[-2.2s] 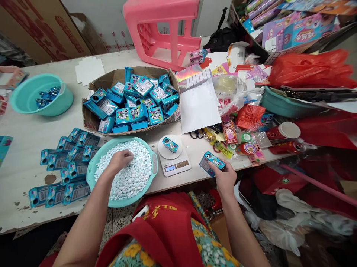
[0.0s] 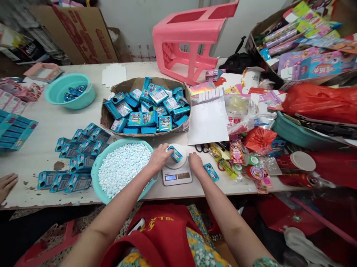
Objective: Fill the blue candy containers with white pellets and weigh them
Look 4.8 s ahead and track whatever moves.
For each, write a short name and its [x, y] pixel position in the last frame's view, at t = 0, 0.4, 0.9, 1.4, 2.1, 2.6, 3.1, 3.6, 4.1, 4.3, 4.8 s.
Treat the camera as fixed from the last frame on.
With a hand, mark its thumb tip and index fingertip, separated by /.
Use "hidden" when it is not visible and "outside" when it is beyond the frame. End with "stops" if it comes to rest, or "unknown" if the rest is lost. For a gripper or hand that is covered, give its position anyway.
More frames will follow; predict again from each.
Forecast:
blue candy container: [175, 154] [144, 139] [102, 147] [57, 156] stops
blue candy container: [211, 173] [211, 173] [211, 173] [211, 173] [186, 158] [174, 154] stops
blue candy container: [150, 119] [150, 119] [150, 119] [150, 119] [150, 119] [152, 116] [182, 157] [210, 178] [206, 172] [207, 174] [220, 184]
left hand: [169, 154]/[172, 151] [130, 145]/[129, 144] unknown
right hand: [188, 159]/[190, 157] [190, 160]/[189, 160] [189, 156]/[186, 155] [159, 158]/[158, 155] [181, 159]/[185, 154] [189, 160]/[195, 154] [182, 158]/[181, 150] [206, 182]/[209, 177] [203, 175]/[205, 170] [205, 177]/[207, 173] [220, 187]/[222, 184]

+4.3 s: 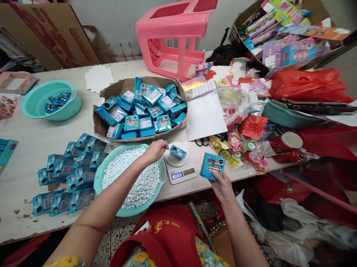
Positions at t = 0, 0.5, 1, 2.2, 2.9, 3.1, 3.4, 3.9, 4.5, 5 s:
blue candy container: [178, 153] [178, 153] [178, 153] [181, 155] [44, 136] [66, 146] [61, 148] stops
blue candy container: [213, 167] [227, 174] [220, 167] [219, 173] [200, 171] [186, 173] [160, 175] [164, 175] [172, 187] [140, 184]
left hand: [163, 150]/[167, 151] [162, 144]/[164, 143] [138, 165]/[136, 165] [176, 158]/[182, 149] [46, 137]/[34, 132] [60, 143]/[53, 141] [104, 151]/[105, 139] [142, 176]/[141, 164] [138, 171]/[138, 166] [119, 166]/[124, 168]
right hand: [213, 170]/[214, 166] [228, 178]/[229, 174] [219, 170]/[221, 167] [218, 178]/[218, 171] [202, 167]/[197, 166] unknown

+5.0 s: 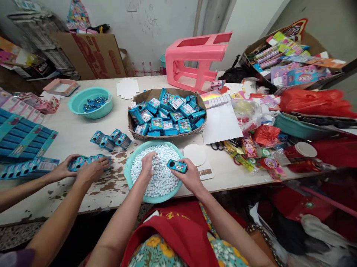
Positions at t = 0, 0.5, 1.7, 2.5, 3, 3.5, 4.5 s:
blue candy container: [177, 166] [165, 164] [168, 162] [168, 162] [182, 164] [165, 165] [164, 161]
handful of white pellets: [153, 158] [156, 156] [162, 154] hidden hidden hidden hidden
left hand: [157, 152]/[158, 156] [153, 145]/[154, 149] [157, 139]/[159, 145] [157, 137]/[159, 142] [167, 153]/[165, 155] [153, 142]/[155, 148] [159, 137]/[158, 144]
right hand: [174, 170]/[178, 164] [164, 167]/[165, 160] [166, 162]/[166, 155] [169, 163]/[171, 154] [178, 163]/[182, 156] [164, 163]/[164, 157] [165, 159]/[166, 152]

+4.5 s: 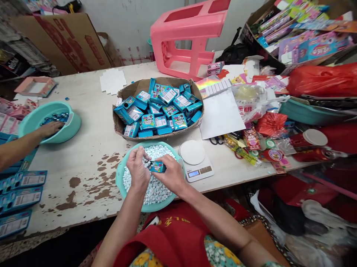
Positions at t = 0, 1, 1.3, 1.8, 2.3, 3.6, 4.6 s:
blue candy container: [157, 167] [199, 148] stops
blue candy container: [161, 122] [161, 122] [162, 120] [163, 153] [178, 185] [156, 171] [161, 163]
left hand: [143, 146]/[144, 153] [165, 128]/[163, 124] [173, 128]/[167, 124] [147, 150]/[160, 149] [156, 168]/[158, 169] [133, 152]/[136, 158] [146, 145]/[148, 152]
right hand: [155, 170]/[155, 161] [198, 147]/[202, 142] [202, 147]/[209, 139] [171, 164]/[177, 139] [178, 199]/[179, 176] [150, 177]/[152, 166] [157, 170]/[158, 161]

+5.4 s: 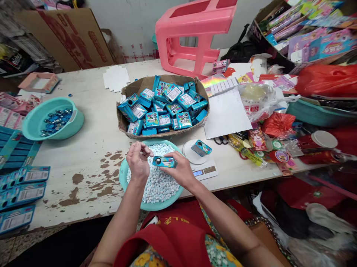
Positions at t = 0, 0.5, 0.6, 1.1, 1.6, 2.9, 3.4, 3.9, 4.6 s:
blue candy container: [164, 162] [175, 160] [174, 162] [156, 165] [158, 165] [177, 182] [228, 175] [248, 172] [243, 177]
left hand: [140, 143]/[145, 147] [163, 157]/[162, 158] [159, 155]/[158, 158] [140, 149]/[140, 153] [141, 146]/[142, 147] [153, 150]/[152, 151] [200, 144]/[204, 146] [205, 139]/[209, 140] [178, 150]/[178, 151]
right hand: [162, 168]/[164, 158] [172, 166]/[175, 156] [171, 166]/[174, 157] [155, 169]/[154, 161] [156, 169]/[156, 160] [175, 192]/[178, 177] [226, 180]/[230, 171] [246, 174]/[250, 168] [241, 178]/[246, 172]

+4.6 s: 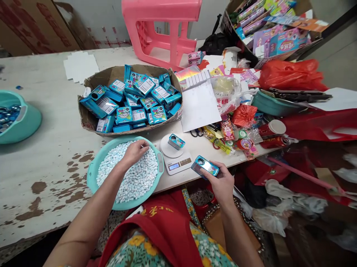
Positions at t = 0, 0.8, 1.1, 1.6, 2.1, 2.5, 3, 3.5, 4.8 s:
blue candy container: [176, 142] [176, 142] [176, 142] [176, 142] [176, 141] [162, 136] [70, 162] stops
blue candy container: [205, 168] [204, 162] [209, 161] [213, 160] [210, 164] [203, 162] [176, 158] [145, 160] [174, 140]
left hand: [148, 147]/[149, 148] [153, 144]/[151, 148] [175, 136]/[177, 138] [165, 129]/[163, 130] [174, 143]/[174, 139] [159, 140]/[155, 141] [71, 164]/[66, 169] [130, 157]/[129, 163] [128, 114]/[115, 111]
right hand: [203, 169]/[209, 162] [202, 164]/[207, 158] [207, 162]/[212, 158] [210, 161]/[216, 157] [209, 164]/[213, 159] [201, 163]/[206, 157] [175, 163]/[180, 155] [144, 164]/[147, 155] [173, 141]/[178, 136]

